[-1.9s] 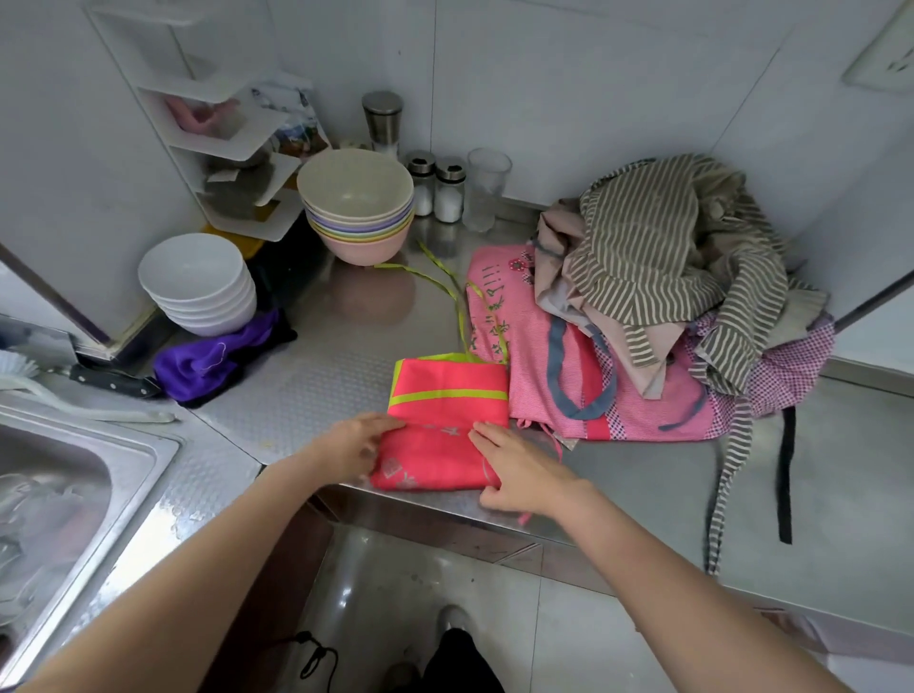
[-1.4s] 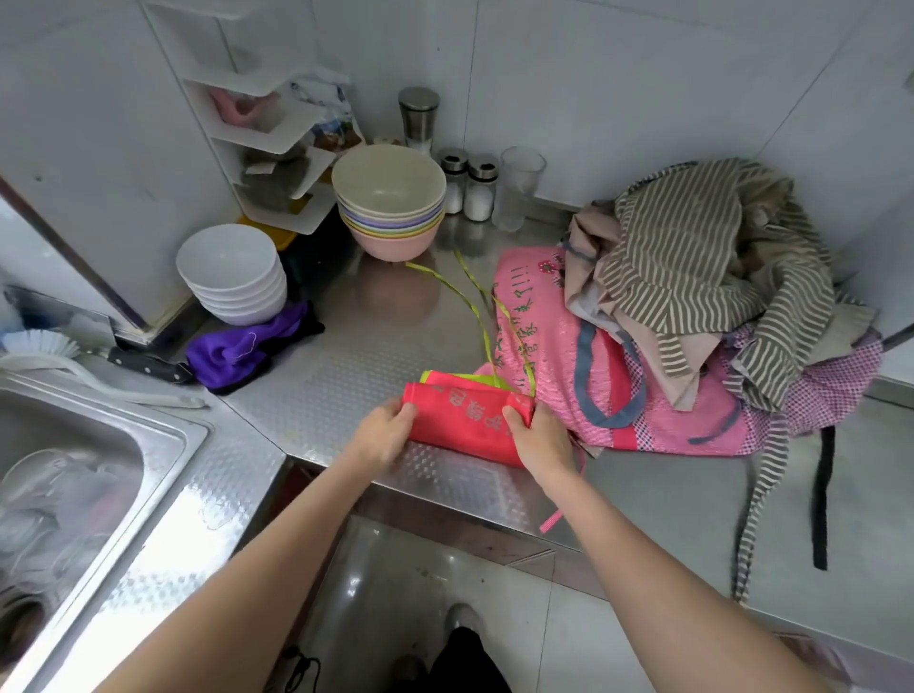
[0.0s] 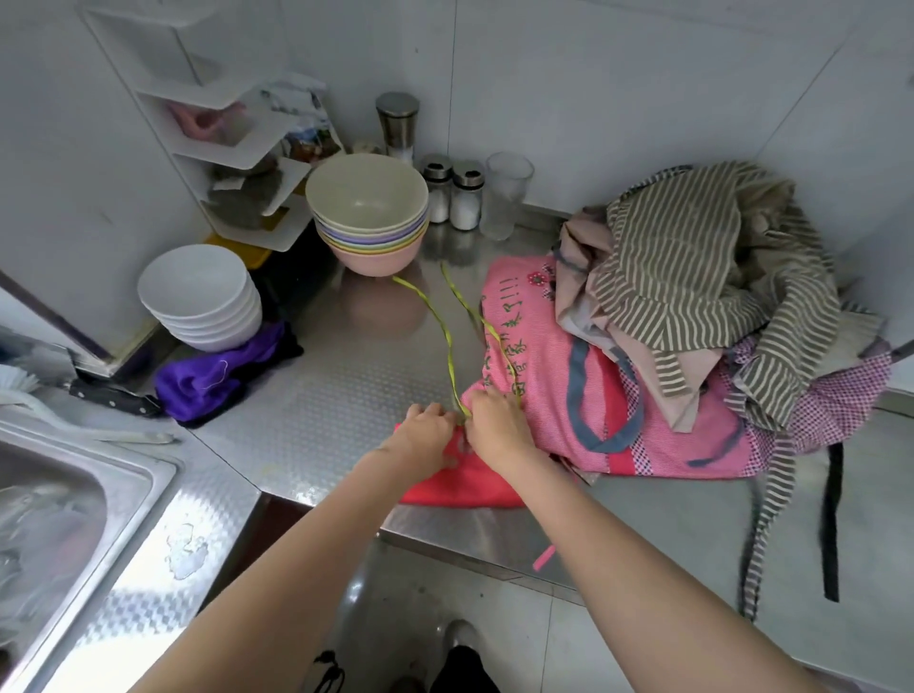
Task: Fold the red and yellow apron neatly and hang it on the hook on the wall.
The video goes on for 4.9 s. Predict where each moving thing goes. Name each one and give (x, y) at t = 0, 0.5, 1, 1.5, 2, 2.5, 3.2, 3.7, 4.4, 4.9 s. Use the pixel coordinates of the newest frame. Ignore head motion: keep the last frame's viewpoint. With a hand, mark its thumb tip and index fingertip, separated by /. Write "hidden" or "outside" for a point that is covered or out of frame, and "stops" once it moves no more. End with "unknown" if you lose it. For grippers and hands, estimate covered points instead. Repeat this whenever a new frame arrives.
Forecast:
red apron with yellow straps: (460, 474) (458, 500) (475, 454) (466, 297) (485, 429) (452, 376) (466, 361) (522, 104) (470, 449) (474, 474)
left hand: (454, 458)/(452, 413) (446, 466)/(452, 429) (457, 405)/(459, 389) (441, 280)/(463, 271) (492, 386)/(466, 365) (456, 328)/(434, 326) (450, 277)/(484, 294) (468, 78)/(489, 51) (454, 405)/(473, 405) (459, 438)/(460, 439)
right hand: (470, 416)/(470, 402) (460, 425)/(467, 423) (409, 272)/(406, 320) (529, 380)/(516, 391) (497, 329)/(492, 356) (528, 398)/(543, 380) (500, 268)/(506, 283) (575, 186)/(553, 199) (492, 285)/(518, 312) (473, 377)/(456, 362)

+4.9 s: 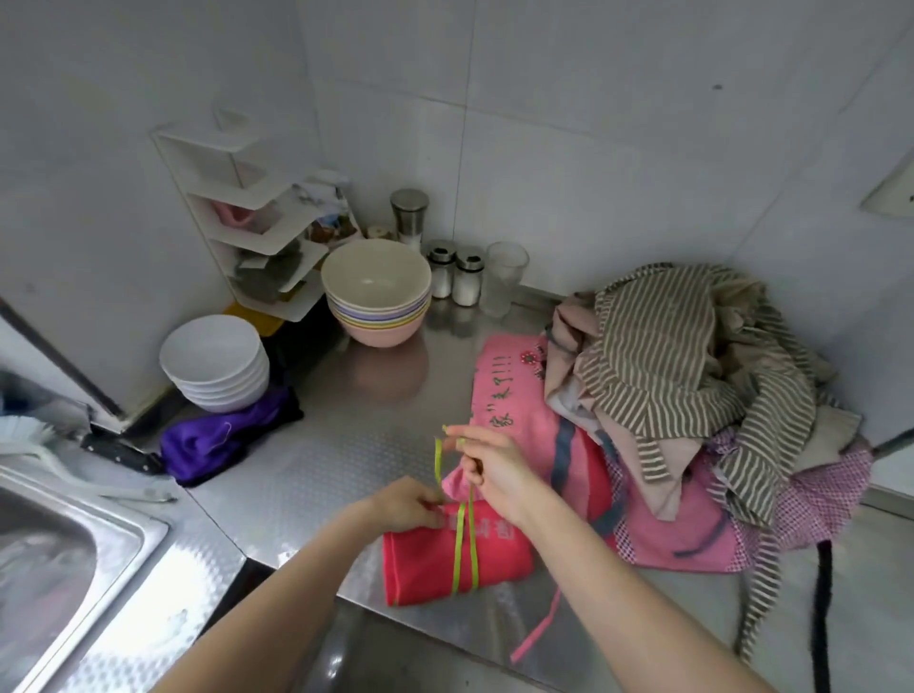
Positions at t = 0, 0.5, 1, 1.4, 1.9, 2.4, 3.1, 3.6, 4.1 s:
red apron with yellow straps: (457, 553) (455, 547) (458, 543) (458, 546) (463, 532) (458, 525) (464, 524) stops
left hand: (444, 514)/(446, 514) (452, 476)/(445, 490) (462, 485)/(460, 493) (456, 470)/(453, 467) (443, 462)/(446, 463) (447, 438)/(446, 456) (461, 450)/(462, 461) (479, 457)/(475, 463) (459, 425)/(459, 441)
right hand: (461, 454)/(447, 437) (459, 472)/(444, 475) (457, 472)/(456, 476) (444, 468)/(456, 480) (469, 472)/(461, 490) (477, 451)/(465, 461) (472, 454)/(460, 454) (469, 456)/(479, 454) (478, 434)/(501, 438)

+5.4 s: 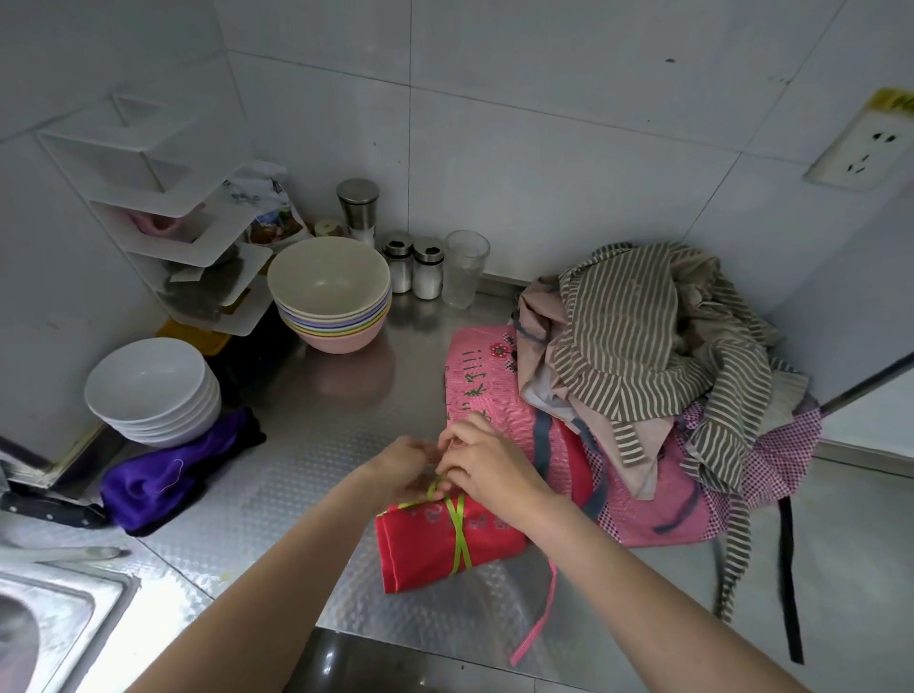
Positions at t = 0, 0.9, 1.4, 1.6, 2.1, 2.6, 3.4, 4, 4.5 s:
red apron with yellow straps: (451, 539) (451, 519) (502, 478) (556, 489) (788, 497) outside outside outside hidden
left hand: (438, 459)/(449, 465) (425, 527)/(427, 487) (482, 453)/(475, 438) (538, 458)/(523, 447) (775, 454)/(764, 450) outside unknown
right hand: (438, 474)/(437, 475) (447, 467)/(452, 456) (549, 400)/(562, 436) (605, 399)/(591, 400) (883, 409)/(838, 431) outside unknown

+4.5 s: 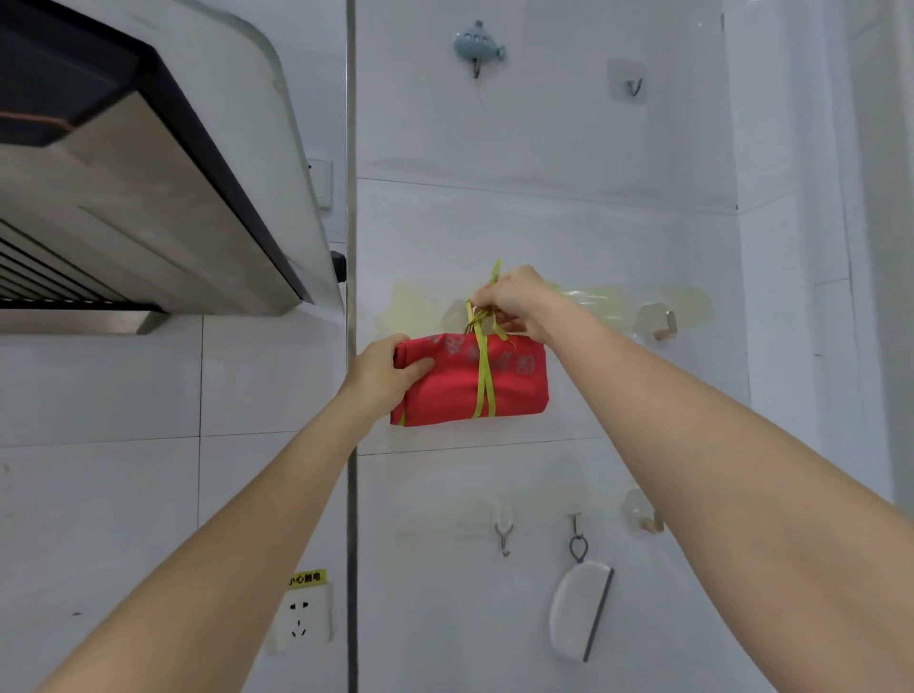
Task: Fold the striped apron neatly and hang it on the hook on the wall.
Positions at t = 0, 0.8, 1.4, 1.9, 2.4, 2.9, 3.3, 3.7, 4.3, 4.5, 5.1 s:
red apron with yellow straps: (470, 379) (461, 428) (350, 449) stops
left hand: (431, 355)/(423, 366) (426, 407)/(408, 419) outside outside outside outside outside outside outside outside outside
right hand: (476, 305)/(477, 305) (485, 382)/(490, 362) outside outside outside outside outside outside outside outside outside

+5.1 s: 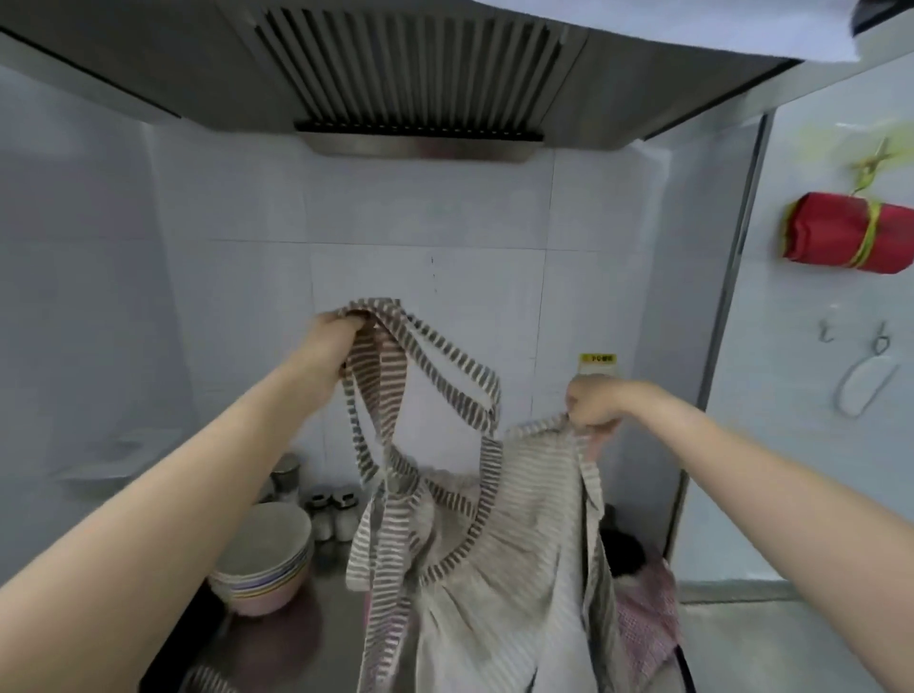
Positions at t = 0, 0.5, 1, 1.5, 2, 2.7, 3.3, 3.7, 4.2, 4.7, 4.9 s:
brown and white striped apron: (486, 550) (479, 540) (505, 445) (403, 491) (441, 401) (418, 496) (420, 476) (392, 475) (394, 472) (398, 482) (433, 482)
left hand: (360, 321)/(378, 325) (504, 399)/(516, 405) (485, 436)/(480, 394) (456, 363)/(426, 370) (330, 296)/(306, 288) (294, 339)/(293, 321) (267, 284)/(276, 281) (243, 272)/(244, 268) (231, 274)/(239, 265) (244, 290)/(255, 283) (324, 317)/(337, 322)
right hand: (583, 426)/(584, 429) (499, 406)/(497, 401) (497, 227)/(484, 230) (491, 397)/(493, 358) (505, 180)/(488, 150) (595, 321)/(580, 321) (567, 335)/(570, 341) (548, 379)/(544, 399) (556, 345)/(545, 360) (573, 337)/(563, 342) (640, 299)/(626, 296)

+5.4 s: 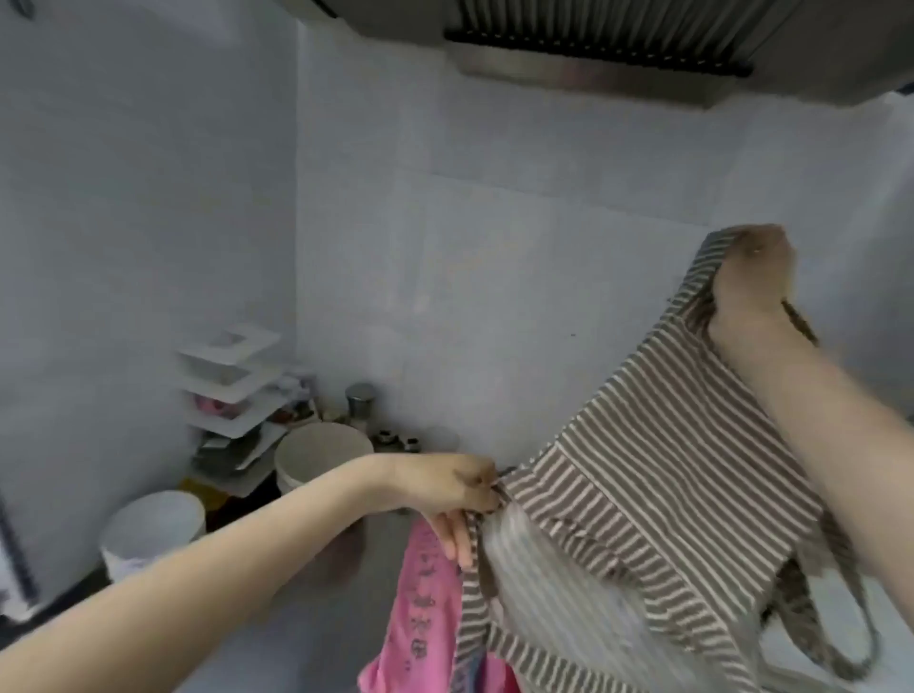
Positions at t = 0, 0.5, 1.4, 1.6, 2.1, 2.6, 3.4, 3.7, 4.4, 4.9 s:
brown and white striped apron: (650, 514) (496, 641) (509, 690) (507, 691) outside outside outside (430, 669) (401, 621) outside
left hand: (491, 505)/(504, 507) (323, 662)/(322, 673) outside (339, 630)/(328, 659) outside (316, 658)/(300, 673) outside outside/(299, 661) (299, 630)/(302, 635) outside/(338, 642)
right hand: (748, 245)/(728, 232) (462, 635)/(449, 596) outside outside outside outside outside outside/(463, 686) (438, 657)/(440, 634) outside

